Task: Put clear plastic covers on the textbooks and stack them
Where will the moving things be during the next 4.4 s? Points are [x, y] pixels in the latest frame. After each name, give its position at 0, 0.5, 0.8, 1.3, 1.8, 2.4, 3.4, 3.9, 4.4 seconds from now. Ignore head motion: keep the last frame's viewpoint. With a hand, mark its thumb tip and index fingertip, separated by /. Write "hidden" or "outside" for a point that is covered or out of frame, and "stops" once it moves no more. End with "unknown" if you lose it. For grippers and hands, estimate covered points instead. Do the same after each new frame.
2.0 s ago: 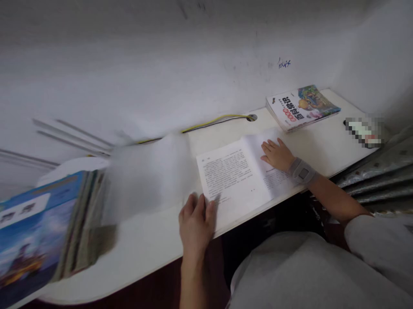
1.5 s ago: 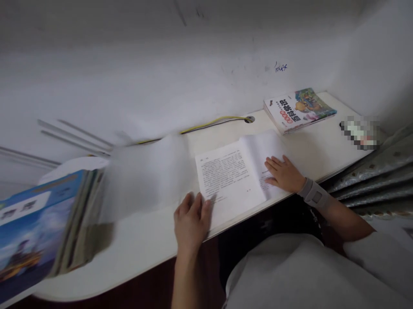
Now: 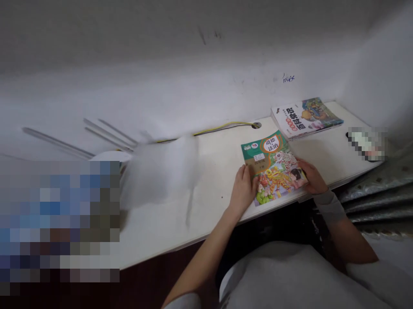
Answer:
green illustrated textbook: [273, 167] [272, 168] [273, 168] [272, 168] [264, 171] [261, 172] [268, 172] [269, 173] [270, 174]
clear plastic book cover: [226, 179] [226, 179] [226, 179] [226, 179] [217, 181] [212, 184] [211, 185] [213, 186] [214, 186]
left hand: [256, 178]/[250, 167] [261, 185]/[249, 174] [261, 184]/[248, 172] [249, 183]/[245, 170] [226, 196]/[216, 187] [227, 196]/[221, 186] [233, 195]/[218, 184] [231, 195]/[221, 186] [221, 197]/[218, 187]
right hand: [298, 161]/[287, 157] [290, 163]/[289, 158] [295, 157]/[288, 156] [255, 181]/[251, 166] [232, 193]/[230, 179] [227, 191]/[223, 180] [233, 161]/[237, 152] [237, 161]/[237, 150] [239, 164]/[238, 156]

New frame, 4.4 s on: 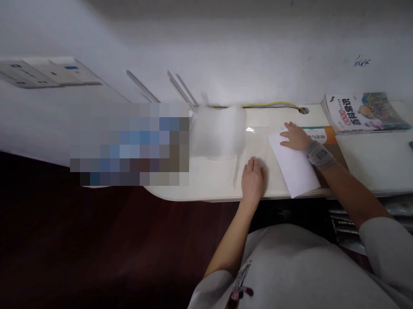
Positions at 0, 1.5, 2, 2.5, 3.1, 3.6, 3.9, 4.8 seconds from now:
green illustrated textbook: [307, 161] [296, 155] [299, 158] [299, 159] stops
clear plastic book cover: [261, 156] [248, 157] [248, 157] [248, 157] [248, 157] [248, 157] [248, 157] [244, 162]
left hand: [260, 169]/[258, 159] [287, 187]/[293, 178] [288, 191]/[292, 184] [295, 192]/[299, 183] [290, 193]/[294, 184] [298, 197]/[301, 190] [289, 192]/[294, 184] [238, 173]/[233, 171]
right hand: [280, 144]/[279, 136] [280, 146]/[278, 135] [281, 153]/[277, 147] [279, 149]/[278, 136] [277, 152]/[278, 135] [278, 152]/[277, 136] [278, 154]/[276, 140] [274, 153]/[274, 138]

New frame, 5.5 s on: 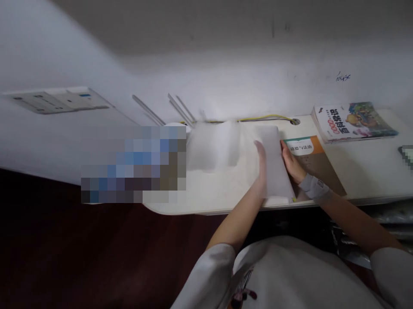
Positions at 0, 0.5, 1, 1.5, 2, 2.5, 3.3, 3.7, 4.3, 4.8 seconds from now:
green illustrated textbook: [299, 167] [310, 167] [302, 168] [295, 175] [294, 176] [293, 177] [293, 175] [293, 175] [290, 174] [295, 177]
clear plastic book cover: [271, 163] [319, 160] [311, 165] [295, 171] [290, 171] [289, 174] [293, 173] [297, 172] stops
left hand: [283, 149]/[288, 138] [319, 140]/[310, 116] [283, 143]/[279, 142] [264, 164]/[257, 172] [258, 165]/[254, 174] [259, 166]/[254, 174] [258, 167]/[252, 176] [263, 171]/[259, 169] [312, 209]/[320, 202] [286, 177]/[284, 161]
right hand: [282, 149]/[279, 138] [347, 160]/[350, 138] [332, 170]/[335, 161] [310, 134]/[309, 143] [282, 152]/[278, 153] [272, 150]/[271, 149] [304, 157]/[314, 155] [318, 154]/[325, 156] [317, 152]/[326, 152] [304, 167]/[303, 155]

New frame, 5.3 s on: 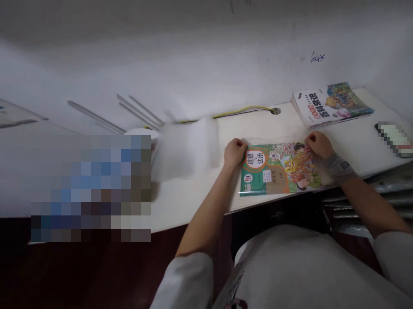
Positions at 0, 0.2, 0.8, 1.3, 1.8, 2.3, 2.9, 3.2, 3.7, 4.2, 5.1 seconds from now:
green illustrated textbook: [279, 168] [279, 169] [273, 161] [271, 167] [271, 166] [270, 167] [270, 166] [270, 167] [270, 166] [269, 165] [272, 168]
clear plastic book cover: [279, 166] [279, 169] [273, 161] [271, 167] [271, 166] [270, 167] [270, 166] [270, 166] [270, 164] [269, 164] [272, 168]
left hand: [245, 145]/[244, 147] [242, 145]/[242, 145] [260, 154]/[248, 141] [268, 160]/[256, 149] [256, 159]/[250, 149] [265, 153]/[259, 143] [236, 153]/[233, 149] [240, 150]/[232, 137] [240, 153]/[239, 145] [238, 148]/[233, 149] [239, 150]/[240, 152]
right hand: [306, 140]/[307, 142] [304, 139]/[303, 138] [294, 132]/[291, 132] [276, 143]/[274, 140] [283, 155]/[283, 143] [271, 152]/[270, 143] [279, 149]/[282, 137] [280, 148]/[282, 138] [286, 142]/[284, 135] [292, 136]/[295, 138] [285, 144]/[282, 142]

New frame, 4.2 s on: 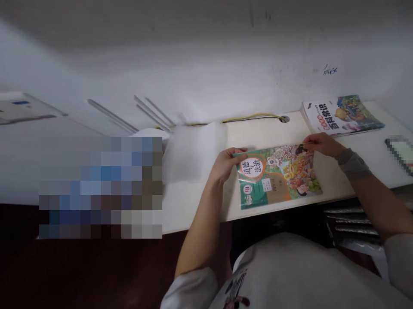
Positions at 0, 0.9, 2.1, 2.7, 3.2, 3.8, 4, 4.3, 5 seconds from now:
green illustrated textbook: [277, 176] [278, 177] [283, 172] [341, 112] [341, 115] stops
clear plastic book cover: [277, 175] [278, 177] [283, 172] [341, 112] [341, 115] stops
clear plastic book cover: hidden hidden hidden [196, 151] [196, 151] [197, 151] [196, 151] [272, 148] [276, 167]
left hand: [248, 157]/[242, 157] [247, 156]/[247, 158] [260, 185]/[256, 172] [325, 119]/[319, 110] unknown
right hand: [302, 148]/[303, 148] [292, 153]/[290, 151] [306, 151]/[301, 146] [344, 163]/[338, 163] [345, 164]/[340, 164] [328, 170]/[325, 169] [309, 177]/[306, 171] [289, 181]/[294, 160] [299, 194]/[294, 183]

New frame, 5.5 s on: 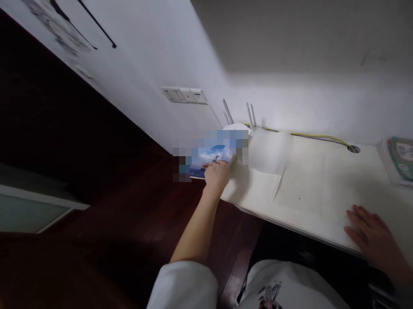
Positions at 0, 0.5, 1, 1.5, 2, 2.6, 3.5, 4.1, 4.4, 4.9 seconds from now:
clear plastic book cover: [311, 182] [311, 182] [311, 182] [311, 182] [311, 182] [311, 182] [311, 182] [311, 182] [311, 182] [357, 194]
blue textbook with oil rig picture: [210, 155] [229, 114] [300, 177] [297, 175] [295, 182] [299, 181] [310, 183] [314, 184] stops
left hand: [224, 166]/[222, 164] [211, 147]/[205, 129] [283, 179]/[281, 171] [280, 178]/[279, 173] [277, 191]/[268, 182] [274, 188]/[274, 187] [335, 219]/[351, 216] [344, 220]/[360, 219] [351, 220]/[364, 216] [357, 220]/[367, 215]
right hand: [350, 230]/[345, 215] [347, 226]/[345, 213] [346, 224]/[343, 210] [349, 226]/[344, 212] [345, 230]/[340, 215] [343, 230]/[340, 216] [364, 220]/[362, 206] [374, 220]/[368, 206] [380, 220]/[370, 207] [385, 222]/[379, 208]

